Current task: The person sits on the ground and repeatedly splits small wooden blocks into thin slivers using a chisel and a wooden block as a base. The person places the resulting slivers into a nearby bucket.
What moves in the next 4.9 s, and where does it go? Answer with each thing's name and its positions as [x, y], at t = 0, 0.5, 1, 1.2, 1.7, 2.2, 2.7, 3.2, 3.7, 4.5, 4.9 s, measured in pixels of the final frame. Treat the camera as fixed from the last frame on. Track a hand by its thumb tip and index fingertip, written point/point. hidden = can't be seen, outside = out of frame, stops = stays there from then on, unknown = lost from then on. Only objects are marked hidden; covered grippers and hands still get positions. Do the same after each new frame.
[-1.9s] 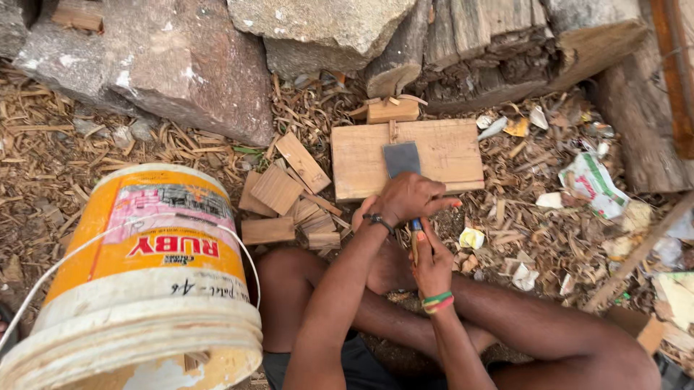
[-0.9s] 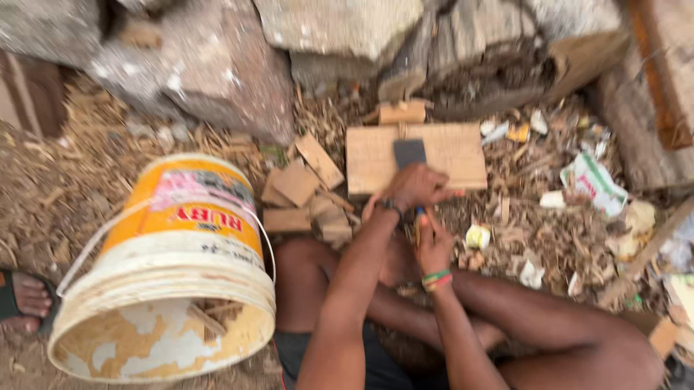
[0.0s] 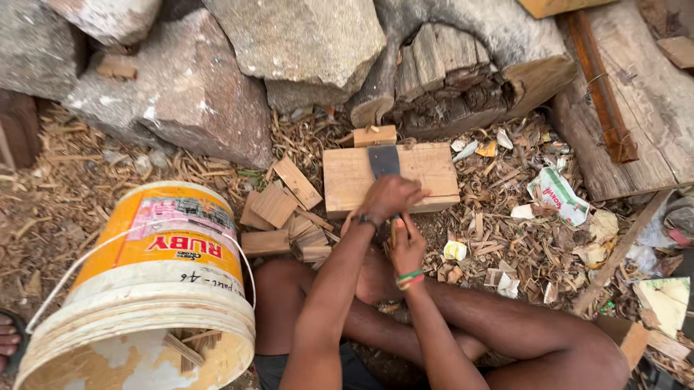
wide-bladed chisel with wooden handle: [390, 195] [414, 215] [414, 236] [413, 241] [413, 232] [417, 228] [415, 224] [416, 225] [415, 224] [416, 224] [404, 223]
left hand: [430, 196]/[413, 198] [349, 345]/[310, 318] outside outside [353, 350]/[336, 310] [376, 202]/[367, 187] [378, 189]/[371, 166] [375, 183]/[365, 158] [375, 181]/[378, 168] [428, 223]/[427, 186] [438, 222]/[415, 223]
right hand: [401, 222]/[403, 209] [417, 250]/[425, 232] [413, 265]/[424, 247] [413, 270]/[424, 252] [413, 261]/[420, 241] [421, 258]/[427, 240] [418, 255]/[424, 239] [420, 260]/[427, 244] [419, 257]/[424, 242] [420, 257]/[427, 239] [415, 258]/[418, 241]

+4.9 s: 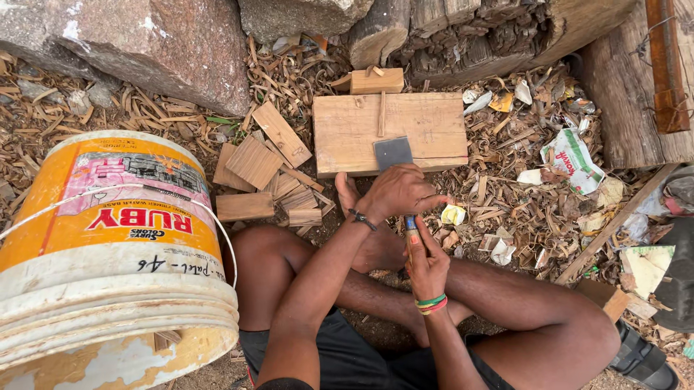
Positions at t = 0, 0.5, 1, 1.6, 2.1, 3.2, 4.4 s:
wide-bladed chisel with wooden handle: [404, 198] [403, 195] [404, 196] [399, 193] [396, 186] [409, 171] [538, 270]
left hand: [446, 203]/[418, 200] [444, 197]/[417, 196] [443, 196]/[416, 195] [440, 189]/[412, 190] [438, 185]/[409, 183] [450, 184]/[442, 172] [354, 179]/[358, 153]
right hand: [413, 239]/[417, 218] [416, 236]/[418, 216] [418, 235]/[418, 216] [412, 233]/[413, 214] [401, 223]/[406, 205] [418, 210]/[420, 192] [527, 328]/[539, 299]

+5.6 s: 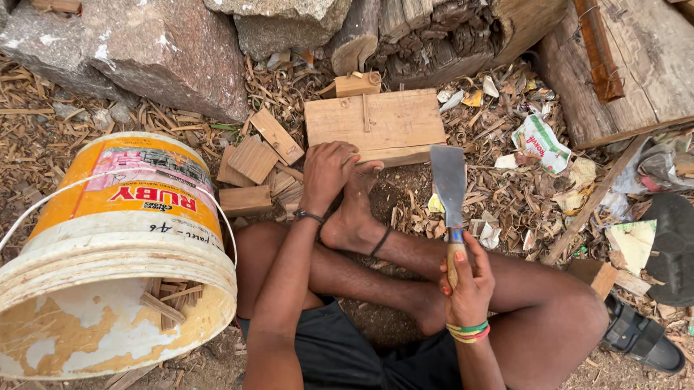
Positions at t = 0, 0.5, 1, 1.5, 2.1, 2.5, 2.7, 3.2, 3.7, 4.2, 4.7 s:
wide-bladed chisel with wooden handle: [452, 211] [416, 183] [417, 184] [395, 187] [394, 186] [390, 186] [389, 183] [388, 169] [384, 144] [456, 171] [413, 189]
left hand: [357, 159]/[354, 151] [366, 148]/[353, 113] [374, 153]/[355, 109] [431, 187]/[420, 184] [426, 182]/[400, 185] [425, 182]/[401, 185] [424, 179]/[398, 181] [422, 167]/[397, 167] [420, 141]/[411, 137] [368, 150]/[357, 122] [365, 143]/[352, 127]
right hand: [460, 253]/[465, 233] [424, 215]/[428, 199] [425, 215]/[428, 199] [411, 220]/[411, 205] [412, 216]/[409, 204] [402, 215]/[404, 201] [401, 215]/[401, 200] [400, 199]/[399, 183] [395, 173]/[394, 160] [462, 198]/[463, 186] [426, 218]/[427, 205]

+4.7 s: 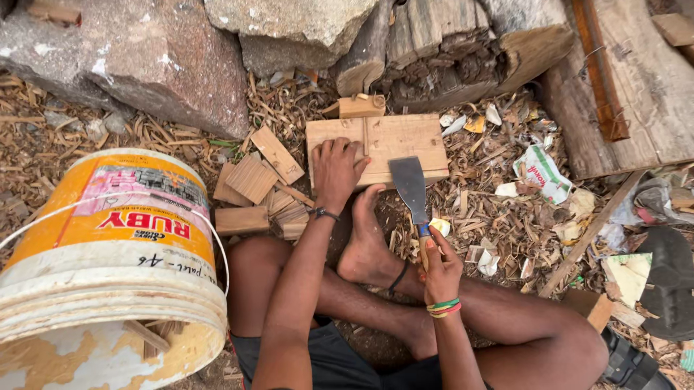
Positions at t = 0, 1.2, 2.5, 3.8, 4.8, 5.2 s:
wide-bladed chisel with wooden handle: [418, 210] [398, 206] [391, 195] [383, 172] [440, 211] [437, 212]
left hand: [369, 161]/[357, 144] [431, 211]/[417, 208] [421, 190]/[417, 192] [419, 167]/[408, 169] [382, 174]/[364, 142] [379, 165]/[365, 145]
right hand: [430, 242]/[431, 227] [418, 235]/[413, 221] [401, 227]/[401, 211] [394, 205]/[393, 190] [442, 241]/[448, 225] [437, 246]/[445, 227]

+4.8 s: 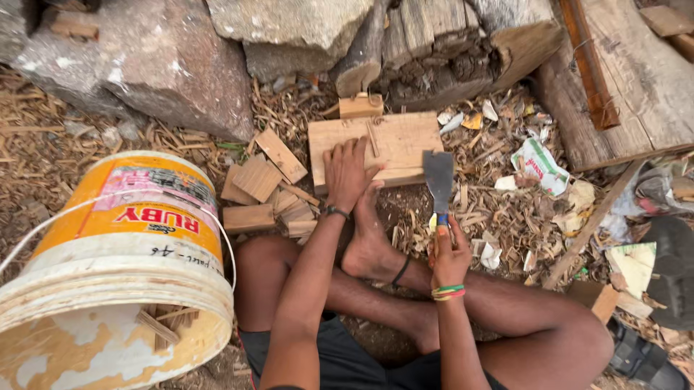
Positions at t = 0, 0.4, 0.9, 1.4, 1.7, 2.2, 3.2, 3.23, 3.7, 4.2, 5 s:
wide-bladed chisel with wooden handle: [440, 200] [438, 202] [423, 202] [415, 196] [402, 197] [398, 197] [389, 176] [390, 176] [384, 166] [439, 201] [428, 207]
left hand: [383, 166]/[366, 136] [381, 158]/[367, 140] [370, 156]/[356, 138] [425, 194]/[423, 163] [434, 202]/[415, 204] [428, 194]/[413, 198] [420, 173]/[405, 177] [420, 170]/[405, 175] [413, 159]/[410, 157] [375, 178]/[363, 154] [373, 159]/[357, 132]
right hand: [443, 229]/[449, 215] [438, 234]/[446, 217] [427, 235]/[435, 218] [427, 231]/[429, 215] [421, 230]/[419, 215] [417, 228]/[415, 212] [396, 207]/[400, 190] [396, 205]/[400, 188] [390, 195]/[394, 181] [444, 226]/[450, 211] [435, 239]/[441, 222]

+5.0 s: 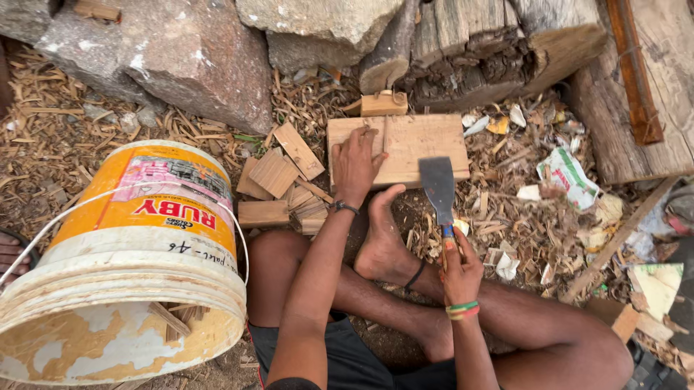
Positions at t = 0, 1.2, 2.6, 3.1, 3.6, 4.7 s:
wide-bladed chisel with wooden handle: [444, 211] [414, 201] [408, 179] [408, 164] [439, 182] [435, 206]
left hand: [388, 158]/[373, 129] [446, 192]/[438, 193] [439, 167]/[439, 167] [439, 153]/[437, 150] [402, 175]/[398, 150] [391, 154]/[373, 128]
right hand: [448, 245]/[455, 227] [434, 229]/[430, 215] [419, 212]/[420, 194] [417, 195]/[416, 178] [442, 211]/[443, 197] [447, 240]/[450, 225]

